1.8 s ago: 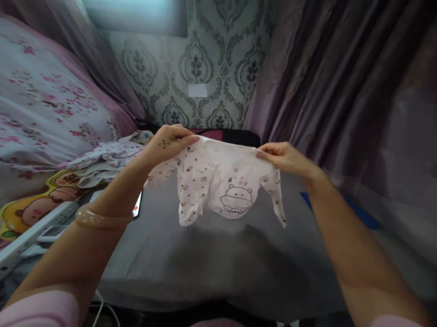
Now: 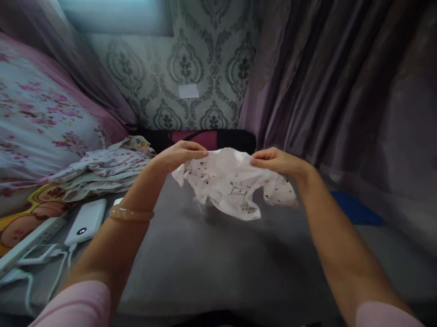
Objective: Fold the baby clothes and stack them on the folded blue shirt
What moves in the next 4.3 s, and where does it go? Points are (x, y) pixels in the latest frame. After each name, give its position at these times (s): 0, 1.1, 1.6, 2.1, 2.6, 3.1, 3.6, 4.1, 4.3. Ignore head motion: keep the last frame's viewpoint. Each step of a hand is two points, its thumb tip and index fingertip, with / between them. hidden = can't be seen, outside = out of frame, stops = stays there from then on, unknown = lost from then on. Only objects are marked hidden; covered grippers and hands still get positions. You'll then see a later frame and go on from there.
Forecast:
white baby shirt with hippo print: (225, 180) (219, 175) (220, 216) (222, 212) (224, 197) (224, 197) (223, 195) (224, 192) (223, 191)
left hand: (206, 154)/(205, 155) (180, 146)/(182, 143) (197, 180)/(195, 185) (201, 181)/(199, 183) (204, 170)/(202, 172) (213, 172)/(212, 174) (211, 172)/(209, 172) (241, 180)/(242, 178) (246, 182)/(242, 177)
right hand: (253, 162)/(251, 165) (267, 152)/(263, 151) (244, 182)/(245, 186) (241, 183)/(243, 185) (241, 172)/(243, 174) (236, 171)/(236, 172) (238, 169)/(237, 170) (263, 192)/(266, 189) (266, 194)/(264, 188)

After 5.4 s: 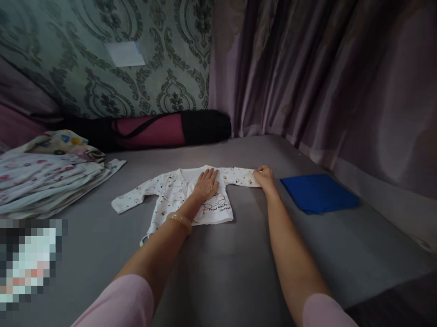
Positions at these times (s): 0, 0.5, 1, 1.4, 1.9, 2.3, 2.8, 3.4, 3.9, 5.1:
left hand: (216, 182)/(217, 172) (217, 182)/(216, 172) (219, 181)/(217, 172) (154, 177)/(155, 172) (126, 196)/(125, 198) (120, 186)/(121, 187) unknown
right hand: (257, 171)/(257, 170) (259, 173)/(258, 173) (223, 178)/(223, 171) (222, 178)/(222, 171) (180, 176)/(184, 174) (184, 175)/(184, 171) (169, 177)/(169, 175) (159, 184)/(164, 173) (159, 185)/(164, 174) (192, 215)/(192, 211)

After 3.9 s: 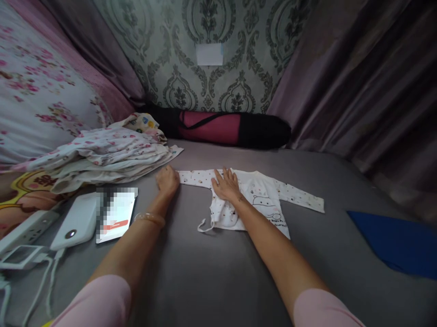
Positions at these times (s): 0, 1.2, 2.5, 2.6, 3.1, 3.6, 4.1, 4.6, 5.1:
white baby shirt with hippo print: (244, 200) (245, 200) (244, 199) (245, 200) (245, 202) (251, 206) (245, 202) stops
left hand: (174, 171)/(171, 170) (234, 219)/(230, 218) (260, 262)/(260, 258) (247, 248)/(242, 249) (208, 235)/(204, 237) (219, 185)/(217, 180) (216, 215)/(206, 223) (217, 221)/(210, 224) (219, 215)/(213, 215)
right hand: (213, 180)/(216, 170) (246, 221)/(244, 216) (242, 215)/(238, 219) (240, 219)/(239, 227) (223, 223)/(222, 205) (230, 219)/(226, 206) (292, 217)/(294, 226) (279, 226)/(280, 228) (280, 220)/(281, 226)

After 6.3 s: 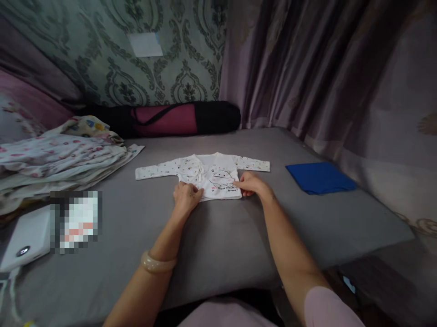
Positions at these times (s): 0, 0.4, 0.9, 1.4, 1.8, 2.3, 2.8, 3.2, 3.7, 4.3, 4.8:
left hand: (201, 190)/(197, 192) (195, 182)/(197, 181) (193, 186)/(197, 185) (195, 171)/(200, 168) (199, 169)/(201, 165) (202, 175)/(206, 169) (189, 170)/(194, 167) (192, 173)/(198, 167) (178, 174)/(182, 175) (170, 181)/(175, 180) (179, 186)/(176, 188)
right hand: (234, 184)/(238, 187) (220, 171)/(223, 174) (202, 174)/(204, 172) (207, 167)/(204, 165) (210, 162)/(208, 162) (207, 165)/(207, 162) (201, 172)/(203, 166) (200, 167)/(197, 161) (195, 167)/(197, 160) (194, 181)/(189, 182) (202, 167)/(197, 169)

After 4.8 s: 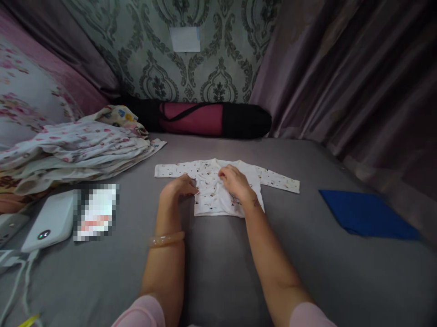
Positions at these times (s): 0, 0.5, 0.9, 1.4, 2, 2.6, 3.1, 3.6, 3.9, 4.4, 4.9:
left hand: (197, 193)/(193, 195) (198, 192)/(193, 194) (202, 203)/(190, 209) (197, 210)/(192, 215) (197, 211)/(192, 216) (197, 204)/(191, 214) (220, 193)/(220, 193) (251, 176)/(257, 172) (257, 177)/(256, 171) (263, 183)/(255, 170) (265, 190)/(260, 168)
right hand: (224, 177)/(218, 177) (212, 179)/(219, 170) (227, 189)/(229, 177) (219, 206)/(222, 189) (239, 198)/(245, 185) (224, 204)/(225, 190) (292, 175)/(290, 174) (296, 177)/(296, 175) (301, 171)/(299, 168) (300, 171)/(298, 169) (292, 156)/(289, 156)

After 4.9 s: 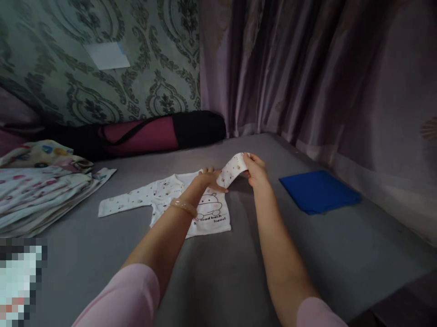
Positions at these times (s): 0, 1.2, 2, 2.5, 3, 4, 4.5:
left hand: (228, 194)/(222, 171) (185, 174)/(184, 174) (178, 182)/(175, 175) (195, 185)/(193, 176) (184, 182)/(181, 174) (112, 205)/(104, 209) (105, 200)/(104, 200)
right hand: (243, 154)/(242, 155) (223, 164)/(220, 161) (210, 184)/(212, 174) (199, 188)/(198, 178) (203, 177)/(206, 166) (198, 176)/(205, 168) (172, 182)/(177, 172)

